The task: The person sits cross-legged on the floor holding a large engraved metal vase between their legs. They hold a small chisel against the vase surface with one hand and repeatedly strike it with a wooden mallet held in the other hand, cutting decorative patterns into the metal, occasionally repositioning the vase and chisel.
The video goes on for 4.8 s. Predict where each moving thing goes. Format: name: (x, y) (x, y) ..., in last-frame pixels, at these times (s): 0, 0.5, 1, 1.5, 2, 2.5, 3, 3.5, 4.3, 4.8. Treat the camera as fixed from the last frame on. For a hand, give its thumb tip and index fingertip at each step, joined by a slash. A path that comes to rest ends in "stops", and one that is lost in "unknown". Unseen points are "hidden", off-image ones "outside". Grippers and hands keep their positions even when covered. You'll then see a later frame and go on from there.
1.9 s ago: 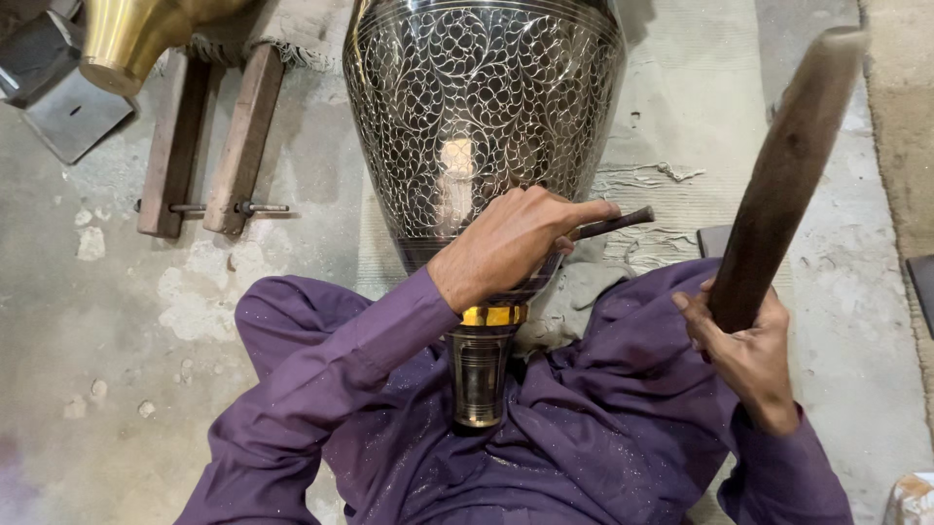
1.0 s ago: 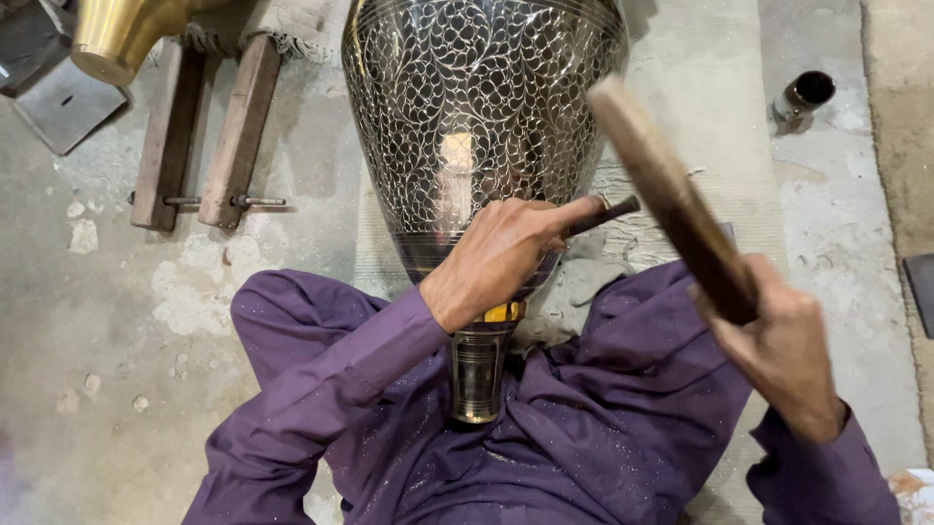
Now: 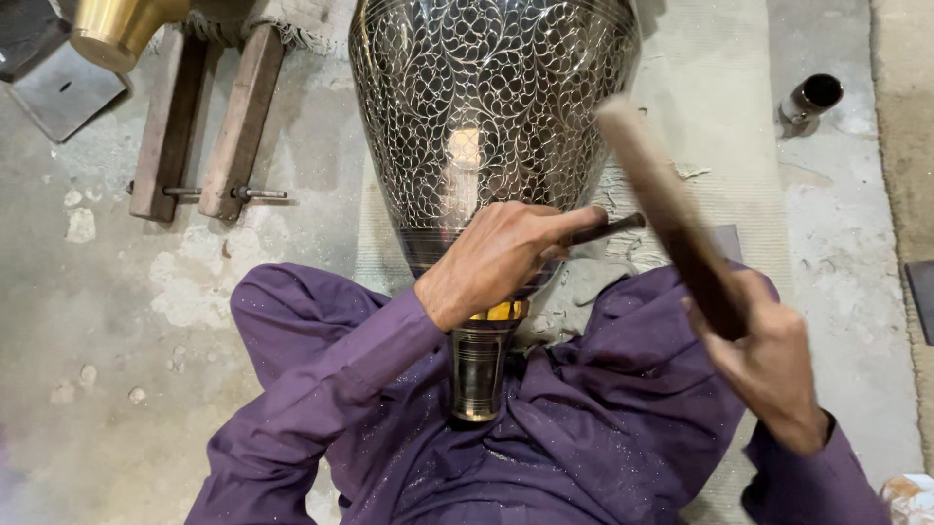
wooden mallet stick: (674, 216) (788, 171) (694, 205) (678, 197) (664, 198) (661, 211) (837, 189) (840, 159) (827, 153) (717, 161)
small dark metal chisel: (594, 233) (604, 217) (601, 221) (596, 217) (589, 222) (582, 225) (600, 216) (590, 215) (581, 222) (587, 210)
left hand: (546, 251)/(600, 210) (567, 226)/(613, 194) (560, 223)/(612, 196) (547, 236)/(597, 193) (555, 243)/(593, 203) (545, 238)/(594, 197) (562, 237)/(604, 195) (555, 235)/(593, 192) (550, 244)/(580, 197) (556, 233)/(588, 185)
right hand: (686, 305)/(707, 284) (717, 284)/(759, 261) (720, 297)/(739, 251) (719, 284)/(736, 239) (724, 269)/(736, 243) (709, 300)/(721, 247) (723, 279)/(756, 249) (726, 258)/(777, 224) (713, 266)/(748, 227) (730, 266)/(761, 229)

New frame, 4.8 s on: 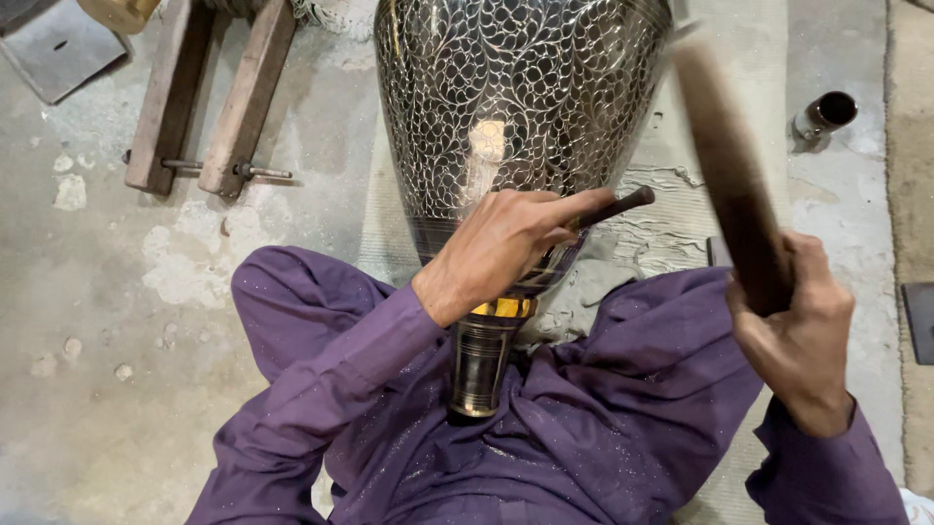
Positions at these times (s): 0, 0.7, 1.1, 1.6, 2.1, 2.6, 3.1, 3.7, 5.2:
wooden mallet stick: (733, 172) (681, 199) (848, 167) (827, 184) (709, 183) (746, 182) (682, 201) (768, 174) (716, 186)
small dark metal chisel: (603, 213) (600, 221) (594, 220) (590, 230) (596, 206) (604, 217) (591, 216) (576, 224) (581, 214)
left hand: (569, 234)/(606, 187) (555, 224)/(610, 194) (560, 241)/(596, 192) (556, 251)/(590, 205) (548, 231)/(605, 178) (545, 226)/(612, 190) (557, 240)/(597, 186) (553, 245)/(583, 190) (549, 238)/(580, 189)
right hand: (737, 277)/(771, 243) (732, 274)/(744, 241) (736, 260)/(775, 222) (737, 269)/(785, 232) (727, 280)/(755, 238) (735, 273)/(770, 237) (732, 273)/(754, 236) (735, 261)/(762, 231) (718, 271)/(726, 200)

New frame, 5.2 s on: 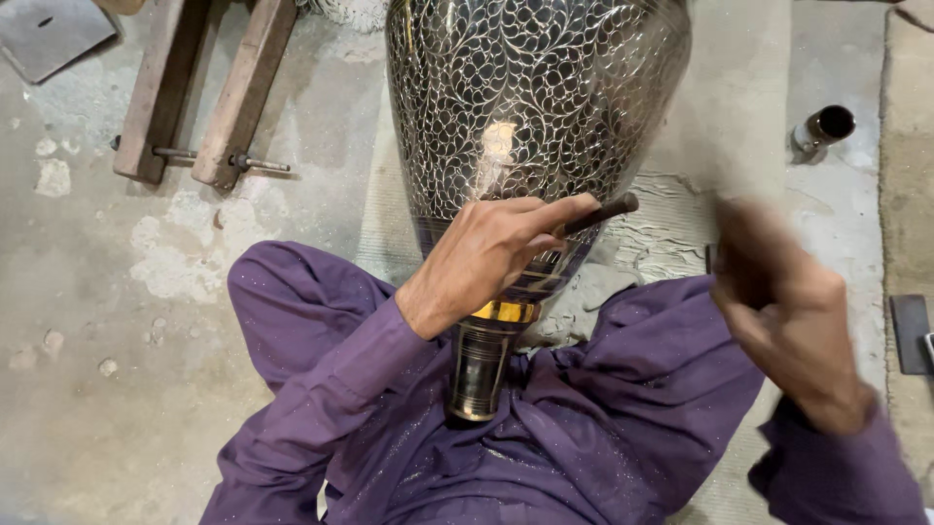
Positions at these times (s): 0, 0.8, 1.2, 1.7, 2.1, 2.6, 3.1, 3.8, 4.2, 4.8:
wooden mallet stick: (722, 197) (852, 148) (658, 211) (710, 167) (698, 198) (674, 182) (658, 206) (731, 174) (810, 152) (662, 187)
right hand: (721, 281)/(733, 211) (730, 260)/(779, 201) (735, 276)/(747, 229) (731, 281)/(780, 213) (771, 272)/(780, 209) (753, 255)/(773, 192) (758, 268)/(753, 206) (750, 254)/(794, 188) (757, 267)/(792, 206) (760, 246)/(760, 190)

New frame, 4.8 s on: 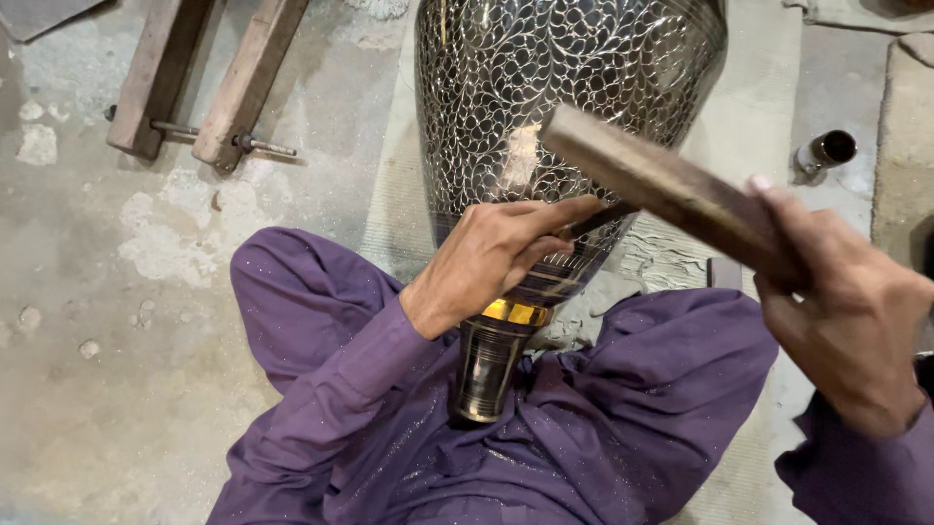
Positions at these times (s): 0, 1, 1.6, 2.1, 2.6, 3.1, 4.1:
wooden mallet stick: (677, 198) (721, 189) (675, 206) (666, 202) (669, 202) (747, 163) (823, 141)
right hand: (769, 262)/(775, 208) (782, 271)/(802, 203) (769, 267)/(759, 209) (757, 262)/(754, 211) (765, 279)/(758, 220) (767, 276)/(817, 212) (766, 237)/(785, 193)

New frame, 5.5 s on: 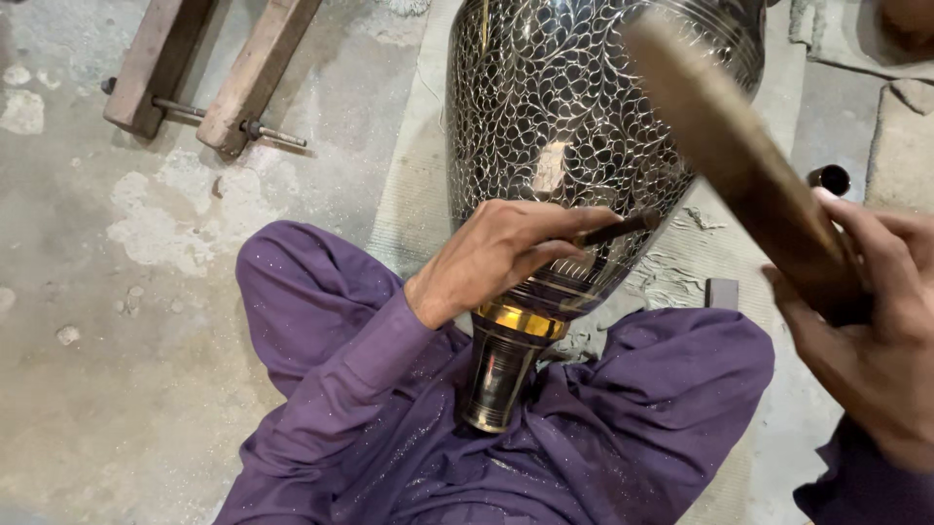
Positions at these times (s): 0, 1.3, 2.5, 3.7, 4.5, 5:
wooden mallet stick: (747, 168) (663, 180) (885, 199) (641, 211) (779, 180) (844, 124)
small dark metal chisel: (610, 232) (595, 231) (600, 232) (572, 233) (581, 229) (570, 227)
left hand: (576, 252)/(614, 216) (569, 254)/(592, 207) (564, 252)/(605, 214) (556, 255)/(574, 215) (548, 249)/(581, 210) (548, 253)/(568, 207)
right hand: (776, 278)/(836, 211) (766, 294)/(754, 209) (785, 283)/(800, 250) (762, 282)/(742, 203) (771, 290)/(781, 196) (760, 256)/(750, 175)

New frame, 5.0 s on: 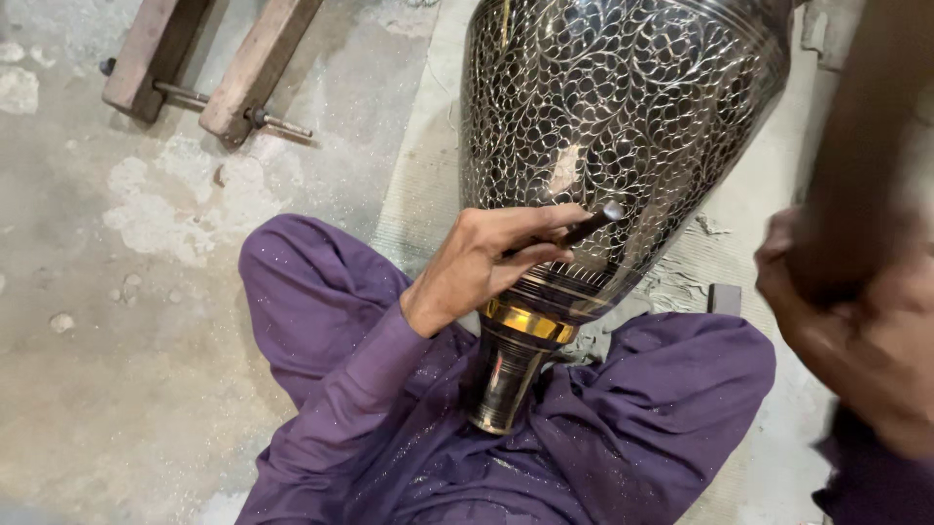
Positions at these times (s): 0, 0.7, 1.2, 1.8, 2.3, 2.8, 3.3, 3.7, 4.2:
wooden mallet stick: (868, 139) (655, 181) (820, 146) (655, 189) (635, 195) (711, 121) (633, 186) (789, 122) (627, 182)
small dark metal chisel: (582, 230) (574, 220) (587, 232) (580, 222) (564, 225) (569, 213) (568, 227) (553, 219) (552, 223)
left hand: (558, 256)/(581, 210) (555, 245)/(572, 200) (559, 254)/(594, 214) (555, 249)/(577, 207) (547, 253)/(560, 203) (548, 243)/(568, 195) (550, 248)/(574, 202) (537, 246)/(550, 198) (539, 250)/(551, 199)
right hand: (773, 268)/(770, 186) (781, 263)/(770, 181) (784, 279)/(807, 190) (780, 278)/(757, 191) (764, 276)/(722, 192) (762, 262)/(814, 153) (782, 273)/(774, 185) (757, 244)/(822, 136) (785, 253)/(752, 153)

